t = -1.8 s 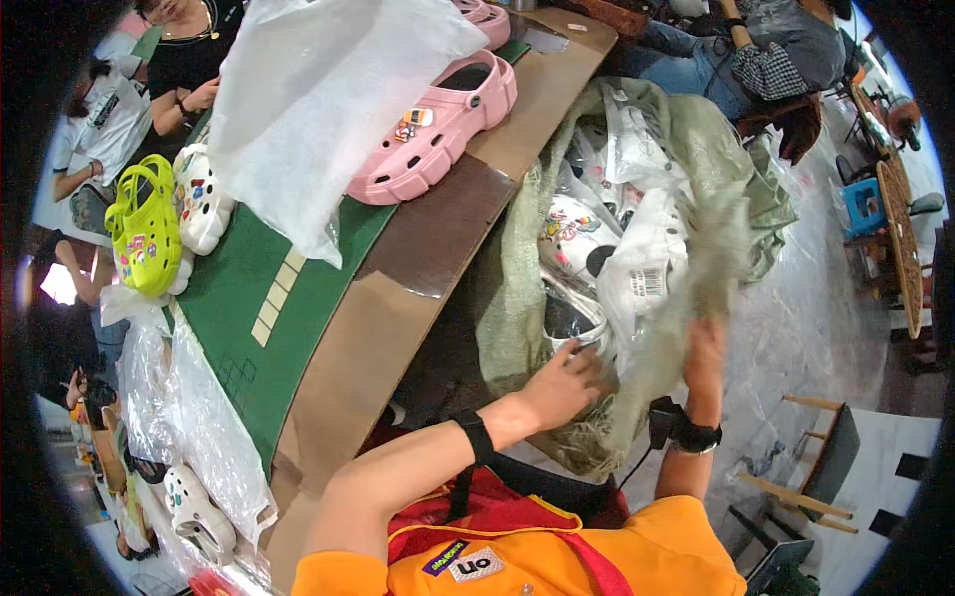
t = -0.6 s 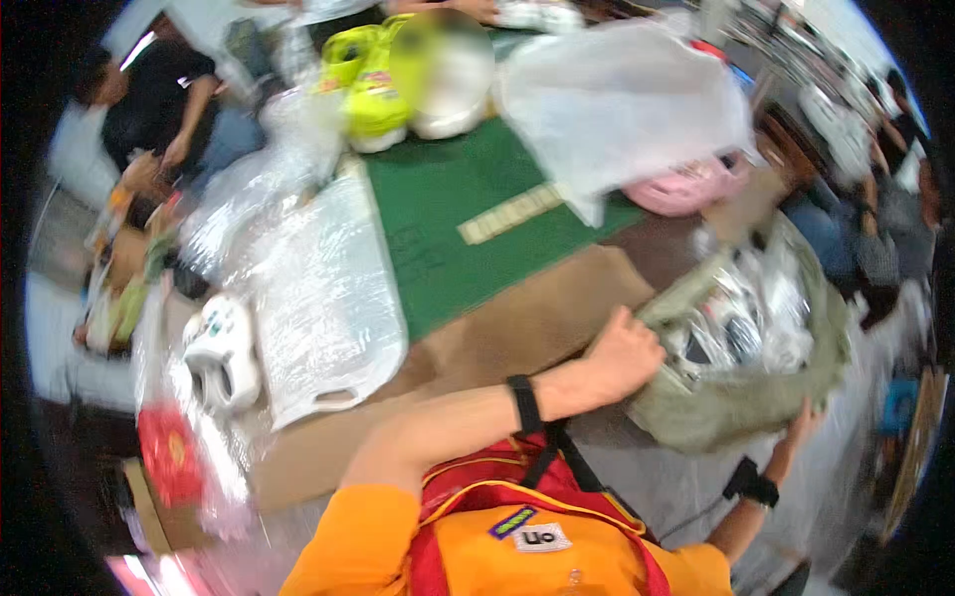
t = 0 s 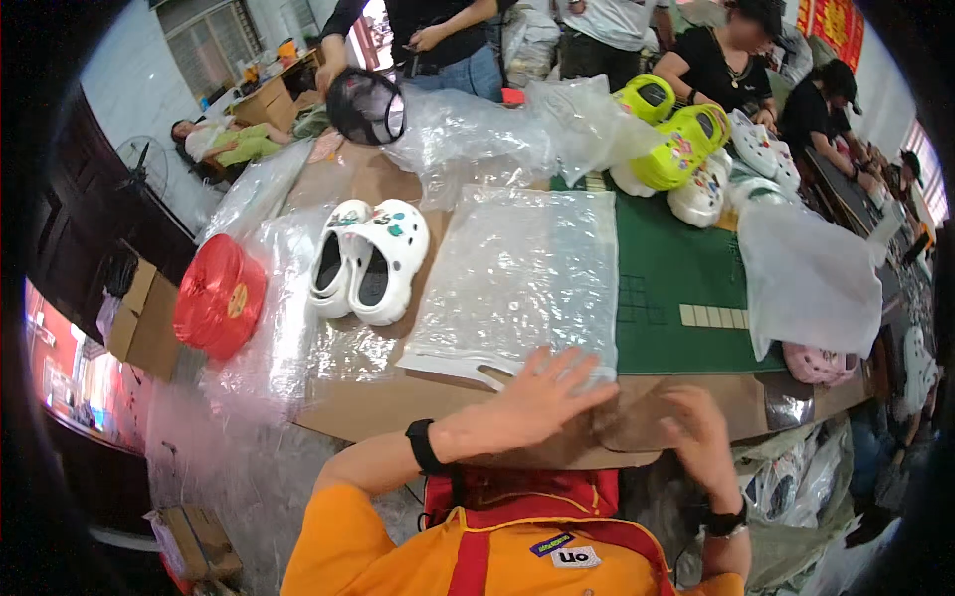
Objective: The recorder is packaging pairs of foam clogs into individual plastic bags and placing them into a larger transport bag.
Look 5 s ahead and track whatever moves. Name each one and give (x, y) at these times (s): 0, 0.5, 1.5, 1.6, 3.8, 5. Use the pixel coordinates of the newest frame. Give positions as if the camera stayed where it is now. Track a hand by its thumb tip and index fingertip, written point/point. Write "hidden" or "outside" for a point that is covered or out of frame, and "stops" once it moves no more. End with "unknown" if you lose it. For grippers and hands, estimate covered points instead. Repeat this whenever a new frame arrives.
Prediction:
frosted printed slipper bag: (519, 283) (524, 281) (576, 179) (574, 170) (607, 276) (582, 345)
left hand: (565, 416)/(609, 380) (492, 380)/(515, 364) (511, 259)/(532, 257) (508, 250)/(529, 253) (489, 266)/(489, 239) (449, 380)/(482, 335)
right hand: (664, 427)/(667, 399) (590, 395)/(578, 379) (591, 290)/(593, 267) (589, 317)/(592, 294) (735, 429)/(732, 399) (698, 318)/(693, 298)

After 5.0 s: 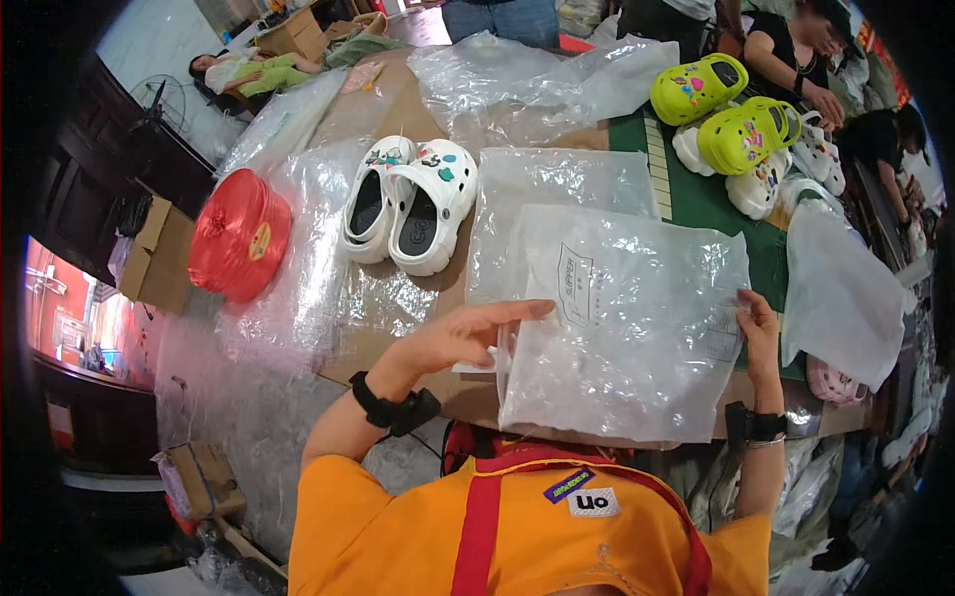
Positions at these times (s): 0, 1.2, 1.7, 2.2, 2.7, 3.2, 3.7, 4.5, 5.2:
frosted printed slipper bag: (627, 320) (539, 221) (565, 261) stops
clear plastic bag: (507, 107) (507, 107) (507, 107) (507, 107) (507, 107) (507, 107) (507, 107) (648, 89) (609, 266)
left hand: (506, 357)/(544, 310) (581, 344)/(609, 314) (599, 382)/(635, 361) (561, 370)/(593, 358) (497, 378)/(506, 333) (477, 389)/(470, 353) (477, 389)/(473, 359) (432, 223)/(437, 182) (552, 193)/(555, 196)
right hand: (740, 314)/(739, 293) (647, 291)/(645, 268) (650, 329)/(644, 286) (641, 370)/(657, 325) (752, 196)/(759, 175) (749, 128)/(764, 111) (591, 139)/(577, 110) (802, 31)/(771, 11) (794, 260)/(757, 253)

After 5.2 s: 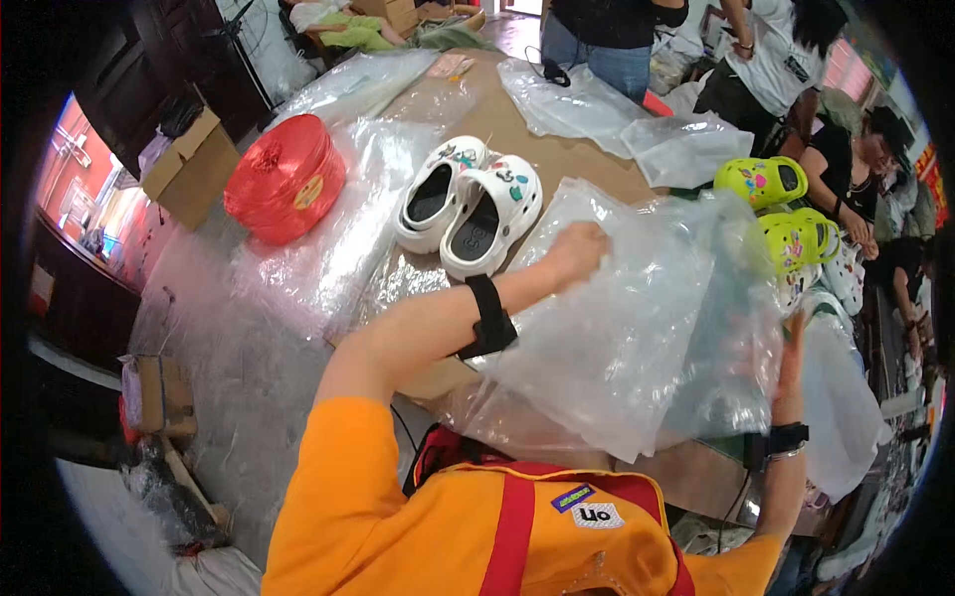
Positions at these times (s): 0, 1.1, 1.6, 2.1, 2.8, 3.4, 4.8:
clear plastic bag: (642, 328) (612, 312) (590, 338) stops
frosted printed slipper bag: (686, 149) (686, 149) (686, 149) (682, 96) (590, 327) (603, 307) (697, 289)
left hand: (601, 243)/(602, 245) (498, 308)/(520, 271) (473, 359)/(489, 328) (515, 319)/(532, 295) (501, 294)/(512, 286) (483, 314)/(487, 296) (641, 403)/(656, 365)
right hand: (797, 362)/(766, 347) (653, 351)/(648, 307) (641, 198)/(644, 183) (740, 140)/(742, 125) (680, 378)/(683, 366) (712, 358)/(724, 339) (634, 382)/(633, 357)

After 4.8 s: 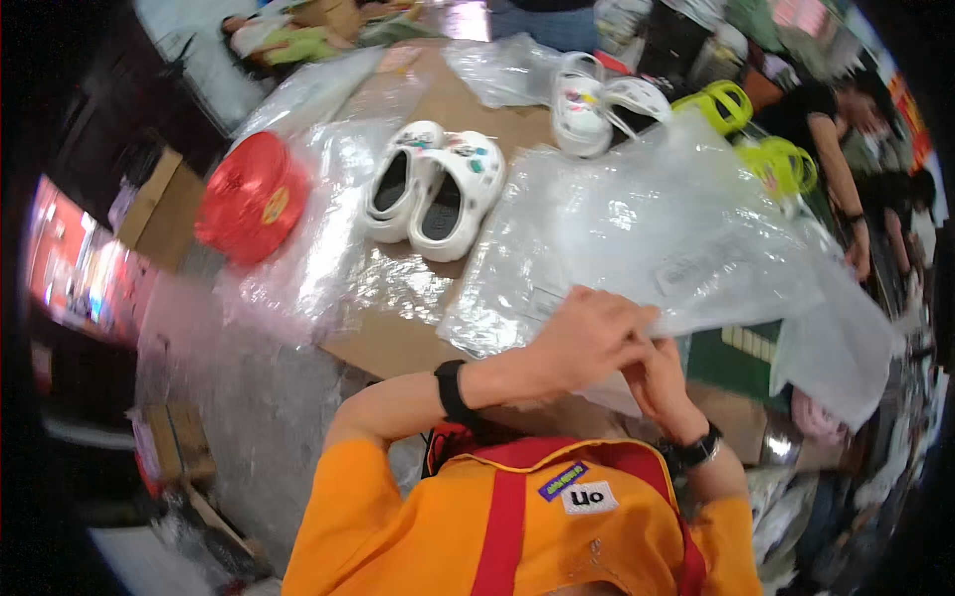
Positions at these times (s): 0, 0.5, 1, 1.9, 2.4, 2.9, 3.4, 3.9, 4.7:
frosted printed slipper bag: (679, 231) (641, 251) (601, 252) (605, 219) (619, 130) (592, 211) (602, 198) (630, 222) (615, 223)
pair of white clogs with teal charms: (433, 188) (433, 188) (433, 188) (435, 185) (440, 182) (382, 134) (561, 339) (538, 305) (540, 313)
left hand: (640, 351)/(649, 310) (595, 280)/(604, 264) (537, 283)/(537, 273) (436, 186)/(410, 181) (438, 177)/(416, 180) (343, 168)/(346, 151) (511, 320)/(526, 302) (510, 296)/(502, 290) (531, 314)/(540, 281)
right hand: (630, 332)/(625, 308) (618, 367)/(588, 380) (690, 340)/(683, 321) (692, 312)/(702, 263) (717, 239)/(738, 190) (646, 268)/(661, 220) (647, 293)/(653, 241) (646, 334)/(629, 281) (609, 324)/(598, 282)

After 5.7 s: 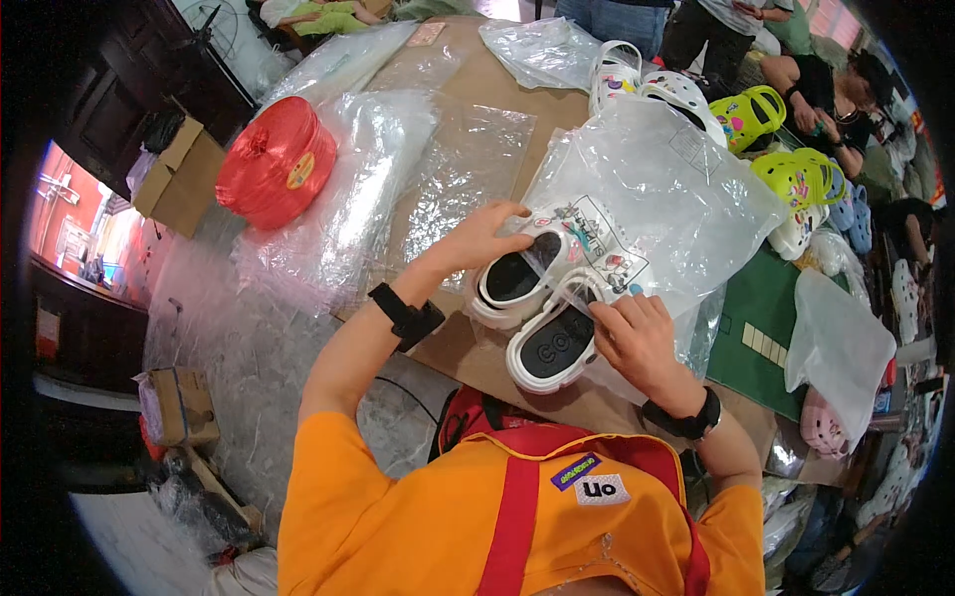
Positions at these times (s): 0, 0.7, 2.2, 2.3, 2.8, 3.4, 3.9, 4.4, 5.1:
frosted printed slipper bag: (649, 216) (648, 223) (674, 116) (671, 155) (601, 267) (645, 281) (641, 275) (631, 263) (647, 295)
pair of white clogs with teal charms: (560, 291) (561, 294) (648, 153) (655, 143) (612, 233) (621, 241) (621, 241) (621, 241) (634, 271)
left hand: (526, 243)/(526, 210) (500, 235)/(497, 220) (524, 8)/(528, 1) (505, 81)/(512, 72) (470, 279)/(469, 271) (606, 361)/(633, 355) (578, 331)/(592, 330) (587, 363)/(603, 357) (594, 399)/(611, 392)
right hand: (601, 329)/(596, 308) (618, 377)/(638, 335) (831, 145)/(826, 134) (805, 225)/(806, 214) (671, 386)/(677, 374) (656, 388)/(657, 374) (656, 378)/(661, 354) (623, 318)/(575, 328) (621, 330)/(589, 342)

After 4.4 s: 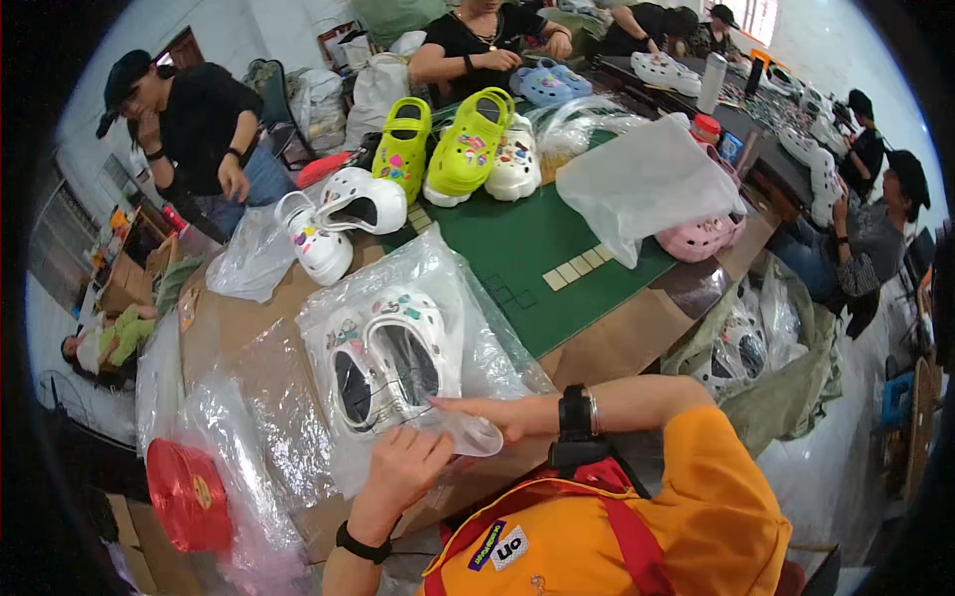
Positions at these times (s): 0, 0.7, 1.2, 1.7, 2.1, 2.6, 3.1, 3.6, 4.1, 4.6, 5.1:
frosted printed slipper bag: (395, 365) (410, 382) (719, 259) (762, 322) (772, 317) (751, 314) hidden hidden hidden hidden hidden
pair of white clogs with teal charms: (388, 358) (406, 365) (736, 230) (763, 315) (775, 317) (753, 309) hidden hidden hidden hidden hidden
white clog with colorful charms: (363, 201) (363, 201) (363, 201) (363, 201) (363, 201) (363, 201) (363, 201) (366, 201) (271, 151) (201, 224) (276, 289)
white clog with colorful charms: (316, 241) (316, 241) (316, 241) (316, 241) (316, 241) (316, 241) (316, 241) (316, 241) (301, 230) (312, 331) (394, 361)
left hand: (440, 453)/(443, 440) (456, 475)/(457, 462) (489, 449)/(505, 429) (527, 455)/(545, 439) (509, 452)/(525, 433) (458, 439)/(453, 401) (398, 443)/(387, 421) (355, 445)/(344, 423) (307, 344)/(284, 321) (328, 409)/(293, 380) (390, 419)/(357, 401)
right hand: (433, 399)/(419, 436) (427, 417)/(419, 444) (707, 327)/(693, 315) (769, 351)/(760, 349) (768, 346)/(762, 357) (763, 302)/(786, 293) (437, 260)/(425, 245) (393, 204)/(406, 172) (334, 157)/(331, 158) (287, 198)/(271, 227) (368, 270)/(360, 234)

